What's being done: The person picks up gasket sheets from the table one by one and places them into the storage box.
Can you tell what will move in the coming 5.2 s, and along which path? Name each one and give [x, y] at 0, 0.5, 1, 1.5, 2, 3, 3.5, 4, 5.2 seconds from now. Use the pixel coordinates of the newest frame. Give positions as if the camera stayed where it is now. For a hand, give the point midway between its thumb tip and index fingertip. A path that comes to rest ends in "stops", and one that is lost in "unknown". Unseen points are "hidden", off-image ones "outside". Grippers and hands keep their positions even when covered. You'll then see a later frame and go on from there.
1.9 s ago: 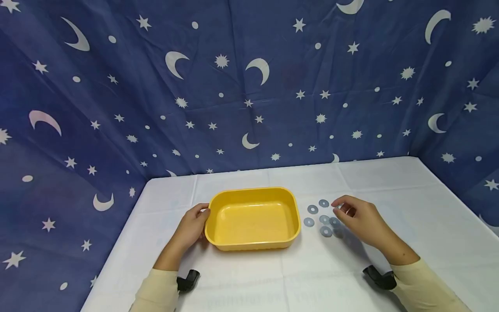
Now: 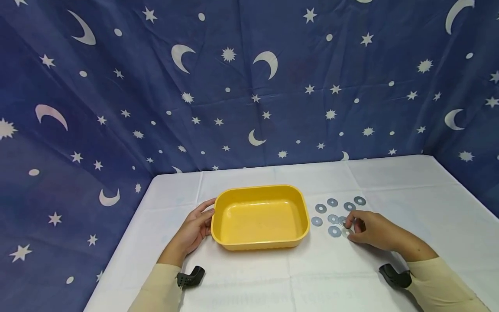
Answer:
gray metal washer: [346, 232] [347, 233] [346, 233] [344, 233] [340, 227] [299, 215] [280, 221] [272, 228] [272, 230]
right hand: [346, 234] [346, 235] [346, 235] [345, 232] [339, 224] [299, 214] [280, 221] [271, 224] [271, 226]

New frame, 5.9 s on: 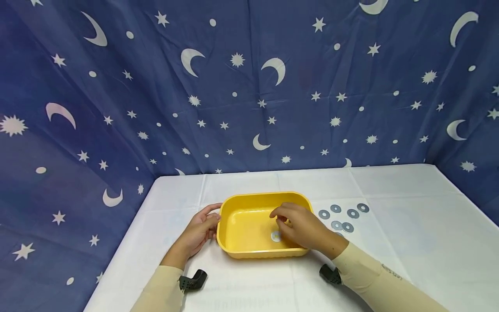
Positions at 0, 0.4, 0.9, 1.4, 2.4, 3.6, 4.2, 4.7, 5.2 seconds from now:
right hand: [274, 220] [293, 219] [317, 216] [332, 218] [344, 225] [345, 228] [346, 228] [344, 225] [342, 222]

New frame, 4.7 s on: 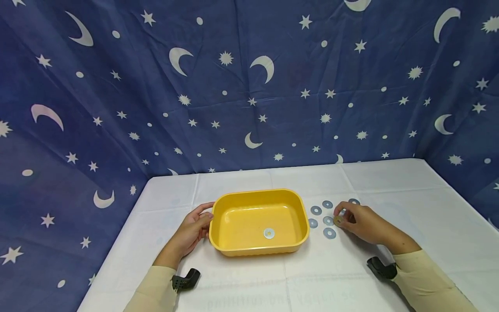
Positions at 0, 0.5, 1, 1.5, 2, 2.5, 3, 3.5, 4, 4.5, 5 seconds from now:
gray metal washer: [338, 221] [335, 218] [328, 219] [315, 219] [295, 215] [282, 222] [279, 229] [280, 232] stops
right hand: [335, 221] [332, 217] [326, 219] [314, 218] [294, 215] [283, 223] [278, 227] [278, 229] [279, 228] [276, 225] [288, 220]

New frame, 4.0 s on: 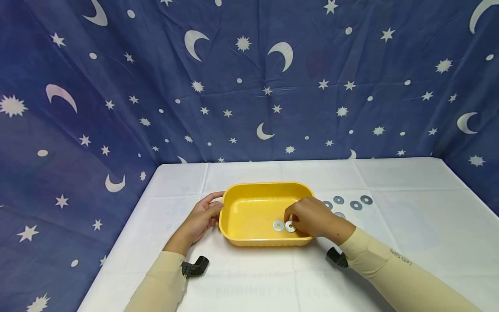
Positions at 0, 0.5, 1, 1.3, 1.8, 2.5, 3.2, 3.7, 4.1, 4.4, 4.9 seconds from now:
right hand: [290, 223] [287, 219] [300, 215] [315, 216] [329, 222] [337, 227] stops

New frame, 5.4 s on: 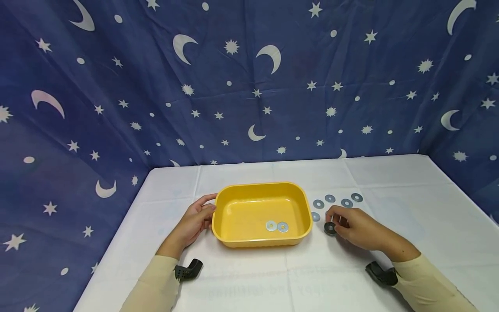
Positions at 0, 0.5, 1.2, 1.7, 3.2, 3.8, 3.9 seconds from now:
gray metal washer: [330, 229] [321, 210] [291, 204] [281, 206] [277, 215] stops
right hand: [330, 224] [321, 207] [291, 201] [280, 205] [276, 210] [276, 201] [277, 198]

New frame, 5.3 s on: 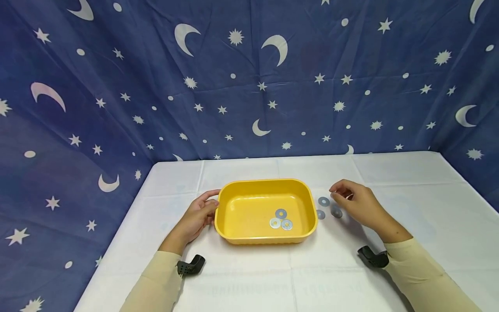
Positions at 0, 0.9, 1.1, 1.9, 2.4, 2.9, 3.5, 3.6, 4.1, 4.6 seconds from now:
right hand: [331, 194] [335, 210] [335, 212] [336, 214] [337, 214] [336, 214] [334, 213] stops

